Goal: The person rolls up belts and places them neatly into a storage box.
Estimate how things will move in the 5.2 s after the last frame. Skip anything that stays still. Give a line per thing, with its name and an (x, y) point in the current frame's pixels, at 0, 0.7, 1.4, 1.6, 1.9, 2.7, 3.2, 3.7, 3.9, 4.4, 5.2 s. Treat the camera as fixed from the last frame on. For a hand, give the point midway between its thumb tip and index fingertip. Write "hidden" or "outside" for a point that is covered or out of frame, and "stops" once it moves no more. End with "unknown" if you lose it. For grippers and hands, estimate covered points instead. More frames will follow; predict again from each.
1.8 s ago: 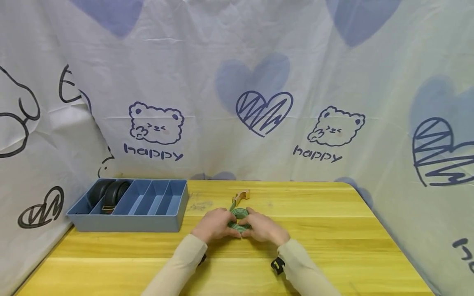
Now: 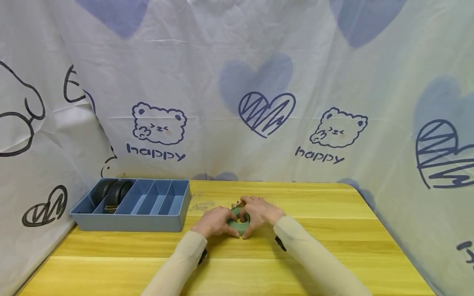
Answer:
green rolled belt: (238, 220) (238, 215) (235, 199) (232, 197) (228, 195) (222, 186) (216, 181) (189, 178) (175, 178) (134, 176) (138, 188)
left hand: (237, 225) (237, 210) (239, 195) (238, 195) (235, 193) (229, 185) (222, 181) (197, 177) (184, 177) (146, 174) (147, 185)
right hand: (241, 226) (238, 220) (234, 196) (232, 195) (230, 192) (227, 186) (221, 184) (207, 215) (200, 220) (186, 219) (181, 219)

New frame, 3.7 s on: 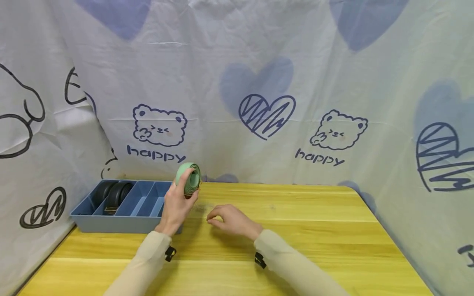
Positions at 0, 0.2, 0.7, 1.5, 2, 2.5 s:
green rolled belt: (189, 179) (174, 180) (134, 178) (137, 189) (138, 191) hidden
left hand: (197, 179) (183, 179) (146, 175) (147, 187) (148, 192) unknown
right hand: (207, 217) (199, 222) (185, 221) (181, 221) (181, 221) unknown

